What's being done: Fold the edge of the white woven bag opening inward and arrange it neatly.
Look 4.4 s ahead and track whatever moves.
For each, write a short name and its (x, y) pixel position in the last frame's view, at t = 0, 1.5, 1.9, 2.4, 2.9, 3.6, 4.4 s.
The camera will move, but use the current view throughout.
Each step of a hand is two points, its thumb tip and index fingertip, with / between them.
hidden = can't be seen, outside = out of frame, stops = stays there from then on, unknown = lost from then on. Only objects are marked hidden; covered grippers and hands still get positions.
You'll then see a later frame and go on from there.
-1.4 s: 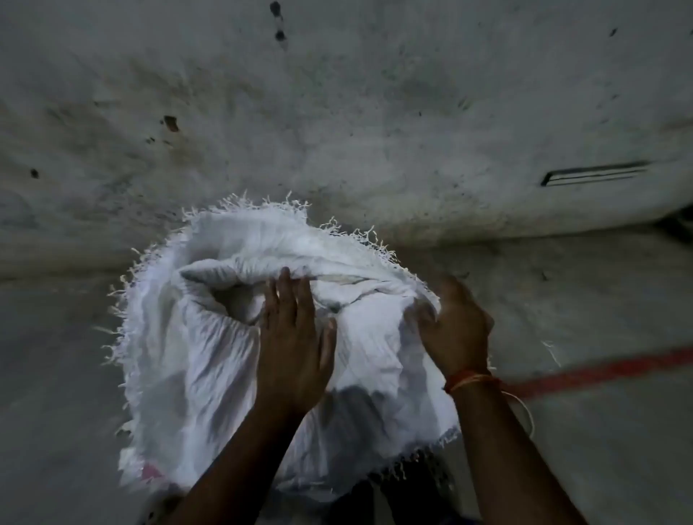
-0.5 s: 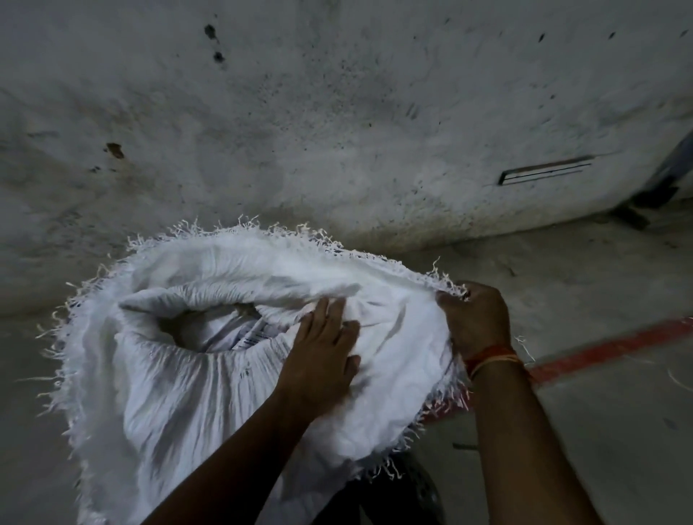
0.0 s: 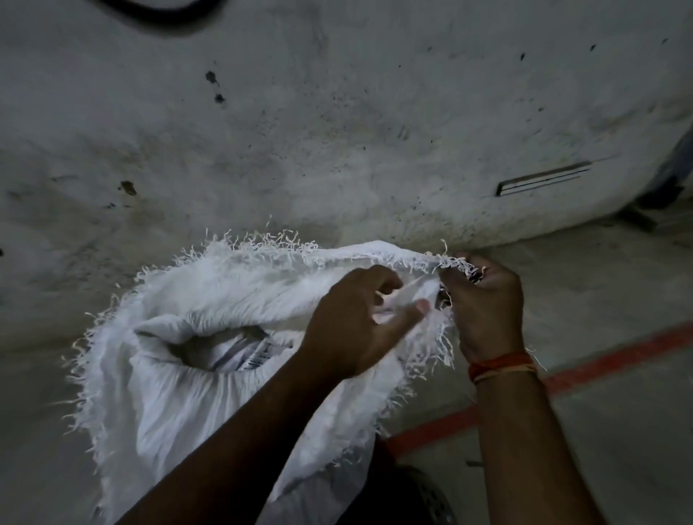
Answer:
white woven bag: (249, 384) (191, 365) (137, 357) (139, 367) (142, 372) (135, 377) (138, 380)
left hand: (428, 302)/(405, 288) (258, 105)/(248, 138) (179, 71)/(180, 94) (116, 87)/(108, 118) (140, 110)/(141, 124) (90, 131)/(84, 164) (153, 199)/(99, 145)
right hand: (441, 267)/(437, 260) (308, 180)/(327, 134) (206, 97)/(208, 83) (254, 107)/(234, 87) (146, 142)/(136, 80) (191, 153)/(153, 118) (158, 174)/(167, 145)

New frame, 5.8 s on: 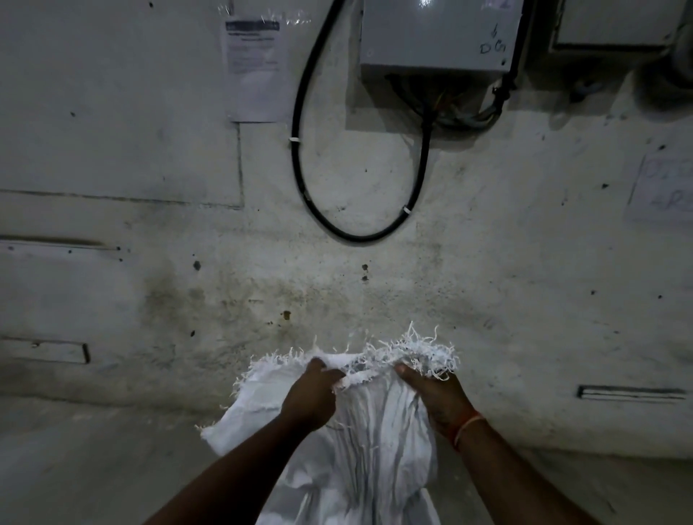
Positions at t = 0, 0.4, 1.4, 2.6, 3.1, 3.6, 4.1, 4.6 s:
white woven bag: (346, 460) (357, 447) (337, 465) (339, 470) (329, 472) stops
left hand: (329, 390)/(342, 371) (354, 358)/(350, 362) (352, 372)/(366, 365) (357, 364)/(356, 368) (346, 401)/(348, 361) (365, 360)/(360, 356) (330, 397)/(327, 372) (367, 351)/(368, 333)
right hand: (394, 370)/(399, 358) (411, 375)/(414, 361) (354, 392)/(397, 329) (348, 409)/(358, 377) (363, 391)/(362, 383) (353, 393)/(356, 374) (364, 385)/(366, 370) (340, 391)/(346, 373)

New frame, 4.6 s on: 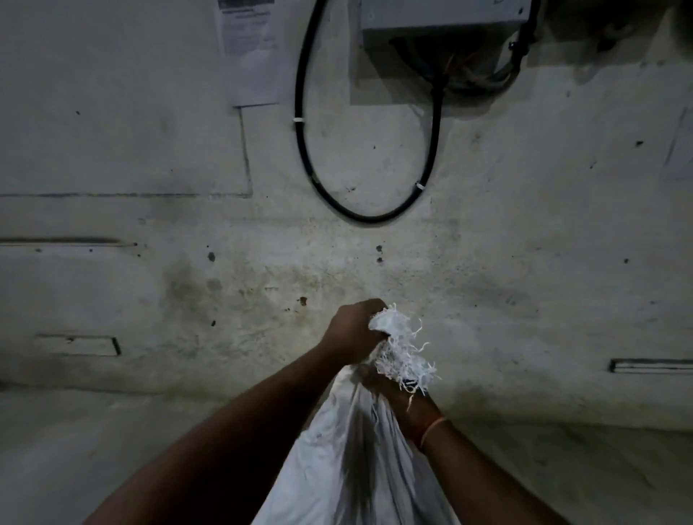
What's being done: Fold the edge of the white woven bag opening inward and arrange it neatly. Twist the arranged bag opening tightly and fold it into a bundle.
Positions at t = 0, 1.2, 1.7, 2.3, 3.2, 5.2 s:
white woven bag: (352, 460) (353, 472) (370, 486) (356, 492) (358, 510) (356, 483)
left hand: (385, 332)/(384, 314) (373, 376)/(370, 369) (400, 374)/(393, 368) (379, 445)/(352, 419) (361, 428)/(357, 423) (373, 433)/(374, 419)
right hand: (358, 374)/(364, 356) (350, 433)/(371, 400) (368, 404)/(376, 384) (350, 408)/(351, 401) (355, 454)/(355, 432) unknown

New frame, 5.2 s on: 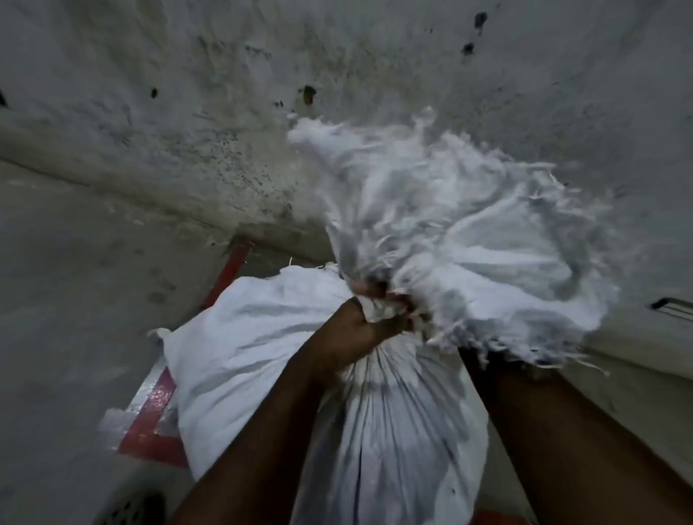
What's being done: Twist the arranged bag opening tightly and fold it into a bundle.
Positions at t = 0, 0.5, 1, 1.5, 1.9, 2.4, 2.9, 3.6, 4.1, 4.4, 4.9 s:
white woven bag: (341, 373) (345, 380) (356, 386) (363, 389) (372, 397) (373, 399) (396, 497) (284, 366) stops
left hand: (400, 329)/(407, 309) (406, 306)/(390, 296) (403, 302)/(391, 303) (441, 309)/(415, 264) (409, 255)/(418, 261) (411, 263)/(382, 268) (457, 365)/(453, 353) outside outside outside outside

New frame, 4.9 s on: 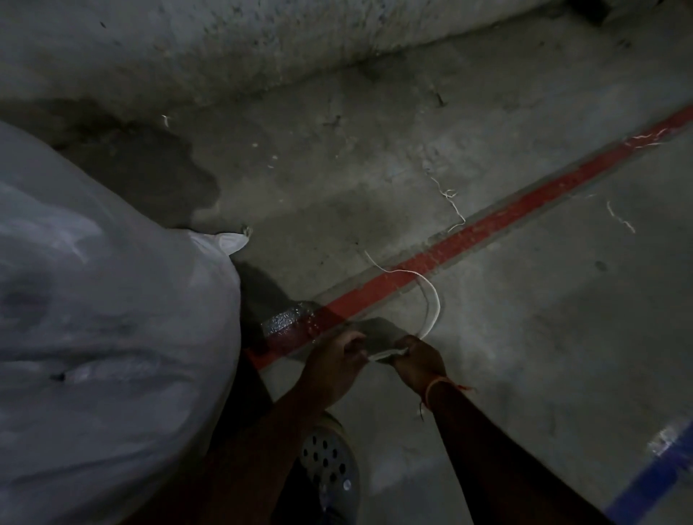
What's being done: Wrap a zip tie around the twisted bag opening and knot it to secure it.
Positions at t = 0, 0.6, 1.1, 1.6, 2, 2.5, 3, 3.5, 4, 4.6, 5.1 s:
white woven bag: (103, 325) (103, 325) (103, 325) (103, 325) (103, 325) outside outside outside outside outside outside
white zip tie with tag: (437, 303) (417, 307) (408, 216) hidden hidden hidden outside outside outside outside outside
left hand: (372, 358)/(373, 342) (377, 359)/(369, 345) (375, 313)/(377, 304) unknown
right hand: (383, 358)/(391, 341) (394, 361)/(400, 355) (379, 307)/(376, 298) unknown

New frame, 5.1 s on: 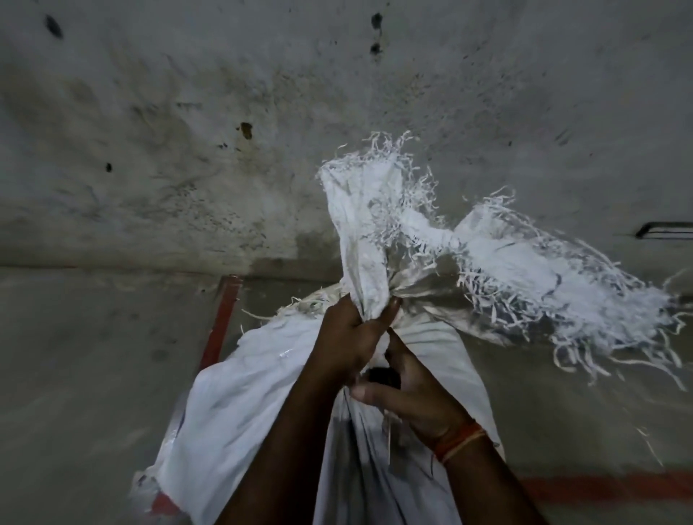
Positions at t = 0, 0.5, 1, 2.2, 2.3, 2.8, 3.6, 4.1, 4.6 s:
white woven bag: (336, 406) (343, 409) (344, 402) (348, 433) stops
white zip tie with tag: (390, 428) (357, 392) (330, 361) (391, 403) (388, 404) (384, 400) (392, 398) stops
left hand: (399, 296)/(400, 280) (372, 321)/(367, 329) (311, 381)/(315, 382) (377, 399)/(359, 440) (379, 389)/(356, 427) (381, 414)/(376, 412) (391, 417)/(378, 409) (360, 401)/(353, 403) (352, 397)/(348, 403)
right hand: (355, 387)/(357, 325) (346, 344)/(354, 334) (345, 342)/(355, 340) (382, 423)/(377, 410) (385, 439)/(373, 395) (384, 434)/(368, 386) (397, 426)/(377, 382) (399, 417)/(384, 380) (401, 422)/(386, 382)

